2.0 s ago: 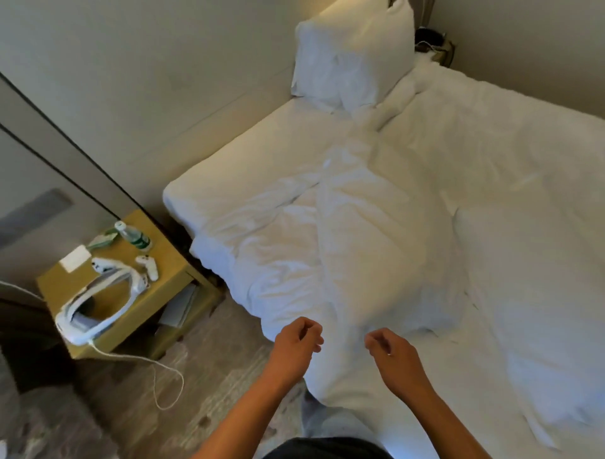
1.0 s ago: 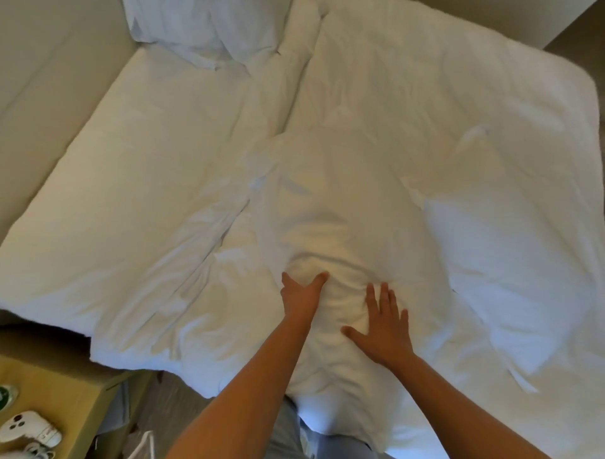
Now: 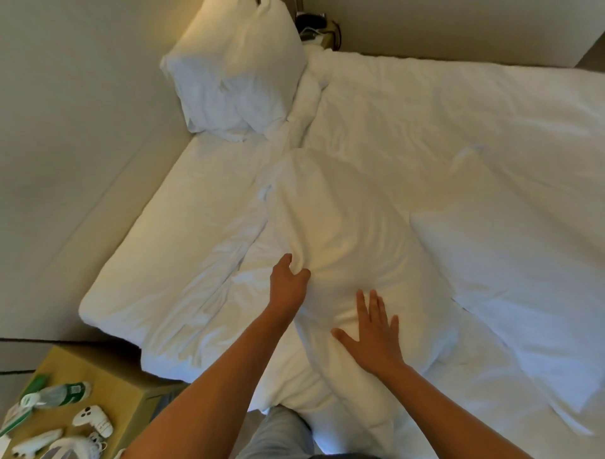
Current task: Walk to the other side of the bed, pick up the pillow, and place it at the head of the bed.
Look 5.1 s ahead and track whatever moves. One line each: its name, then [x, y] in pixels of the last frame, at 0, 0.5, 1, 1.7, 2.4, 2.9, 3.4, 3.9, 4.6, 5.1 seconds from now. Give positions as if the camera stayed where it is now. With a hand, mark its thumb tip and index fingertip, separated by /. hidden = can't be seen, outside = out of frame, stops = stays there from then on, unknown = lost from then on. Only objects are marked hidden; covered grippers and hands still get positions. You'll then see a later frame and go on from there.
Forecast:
large white pillow: [359, 279] [335, 288] [283, 349] [261, 349] [311, 339] [311, 337] [311, 331] [301, 333] [210, 245] [191, 245]
left hand: [305, 275]/[304, 263] [338, 217]/[337, 209] [299, 246]/[307, 243] [216, 270]/[216, 273] [260, 283]/[261, 285] [247, 279]/[240, 291] [233, 305]/[233, 299] [198, 280]/[198, 299] [85, 181]/[92, 205] [101, 211]/[105, 221]
right hand: [335, 326]/[365, 290] [312, 307]/[349, 281] [342, 246]/[357, 186] [311, 242]/[341, 257] [393, 249]/[405, 258] [397, 244]/[416, 258] [399, 240]/[417, 254] [378, 239]/[378, 248] [301, 170]/[292, 184] [237, 212]/[246, 208]

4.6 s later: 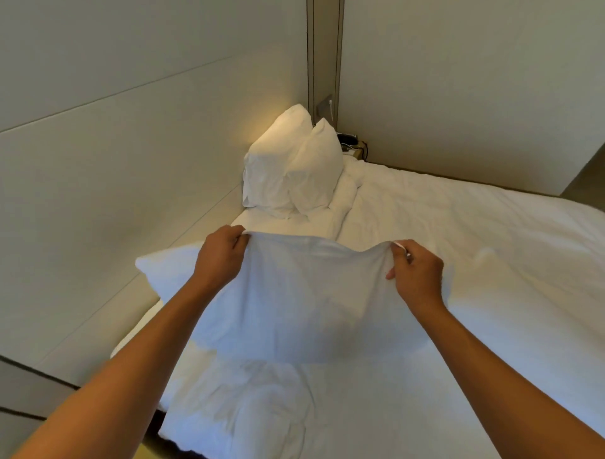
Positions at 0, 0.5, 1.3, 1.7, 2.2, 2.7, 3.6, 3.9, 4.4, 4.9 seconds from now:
large white pillow: [307, 295] [255, 293] [255, 287] [272, 283] [278, 275] [265, 263] [189, 214] [199, 236] [212, 230] [205, 241]
left hand: [244, 233]/[242, 250] [213, 258]/[212, 266] [216, 243]/[202, 251] [220, 241]/[211, 253] [222, 235]/[219, 245] [209, 218]/[212, 227] [117, 190]/[117, 203] [144, 218]/[147, 229] [158, 208]/[162, 218] [149, 225]/[151, 234]
right hand: [399, 246]/[390, 255] [323, 273]/[330, 271] [337, 253]/[342, 261] [348, 251]/[351, 254] [349, 243]/[350, 242] [333, 218]/[329, 221] [247, 150]/[247, 155] [255, 180]/[256, 184] [262, 166]/[265, 171] [245, 184]/[248, 185]

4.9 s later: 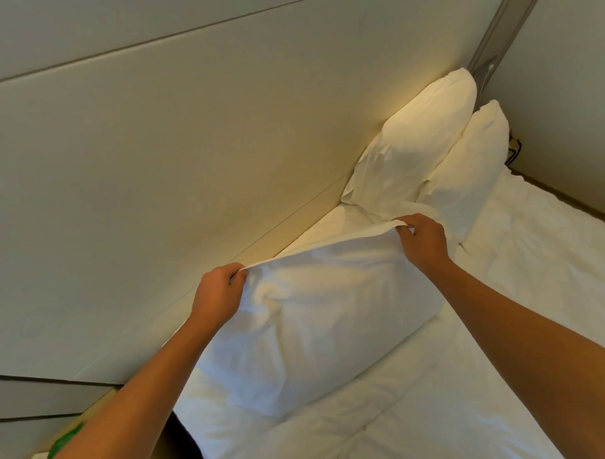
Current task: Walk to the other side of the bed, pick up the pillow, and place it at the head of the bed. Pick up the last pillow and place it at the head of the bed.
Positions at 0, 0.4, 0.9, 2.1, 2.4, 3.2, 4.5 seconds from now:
large white pillow: [317, 317] [311, 288] [288, 254] [294, 241] stops
left hand: [241, 269]/[241, 289] [220, 220]/[215, 240] [255, 276]/[247, 250] outside outside outside outside
right hand: [397, 225]/[399, 224] [376, 160]/[376, 168] [299, 244]/[306, 225] outside outside outside outside

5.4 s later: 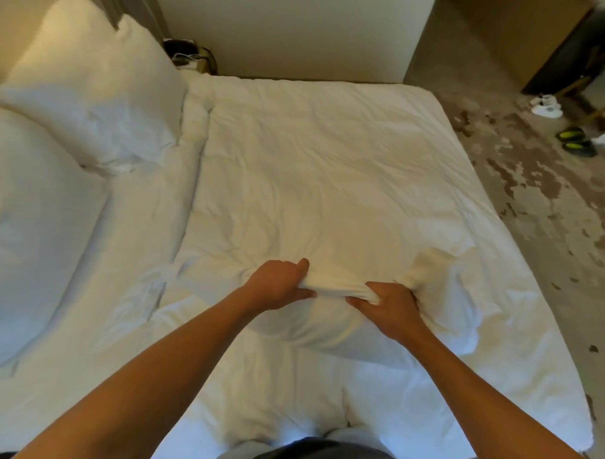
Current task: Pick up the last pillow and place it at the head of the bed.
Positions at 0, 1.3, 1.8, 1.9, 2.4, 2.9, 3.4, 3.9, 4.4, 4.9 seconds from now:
smaller white pillow: [340, 308] [167, 358] [171, 341] [172, 336] [177, 331] [163, 328] [91, 279] [21, 236] [13, 229] [68, 235]
left hand: [315, 294]/[300, 273] [82, 353]/[74, 368] [77, 328]/[77, 337] [81, 328]/[81, 336] [76, 323]/[75, 339] [50, 313]/[45, 335] outside outside outside outside
right hand: [350, 297]/[360, 306] [212, 305]/[218, 311] [199, 282]/[211, 287] [200, 277]/[213, 279] [207, 271]/[213, 266] [203, 257]/[206, 266] [133, 187]/[137, 193] [50, 144]/[58, 148] [13, 129]/[28, 135] [82, 150]/[94, 157]

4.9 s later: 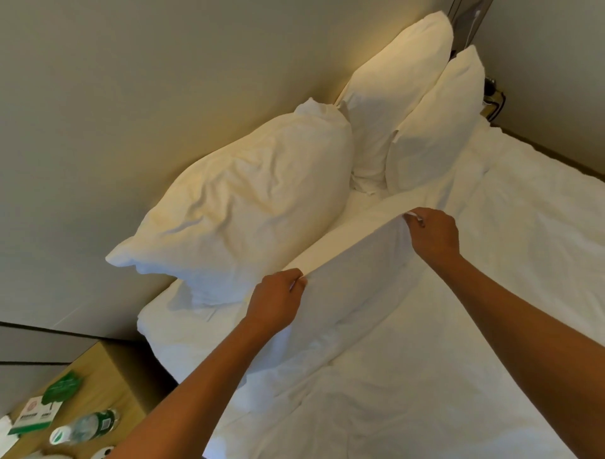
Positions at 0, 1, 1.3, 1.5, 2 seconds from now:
smaller white pillow: [340, 284] [307, 255] [309, 249] [309, 248] [289, 230]
left hand: [302, 275]/[300, 293] [286, 260]/[269, 234] [315, 309]/[312, 273] [305, 330]/[306, 287] [270, 281]/[277, 245]
right hand: [410, 213]/[408, 218] [345, 231]/[361, 206] [346, 267]/[360, 253] [342, 263]/[363, 264] [314, 231]/[344, 237]

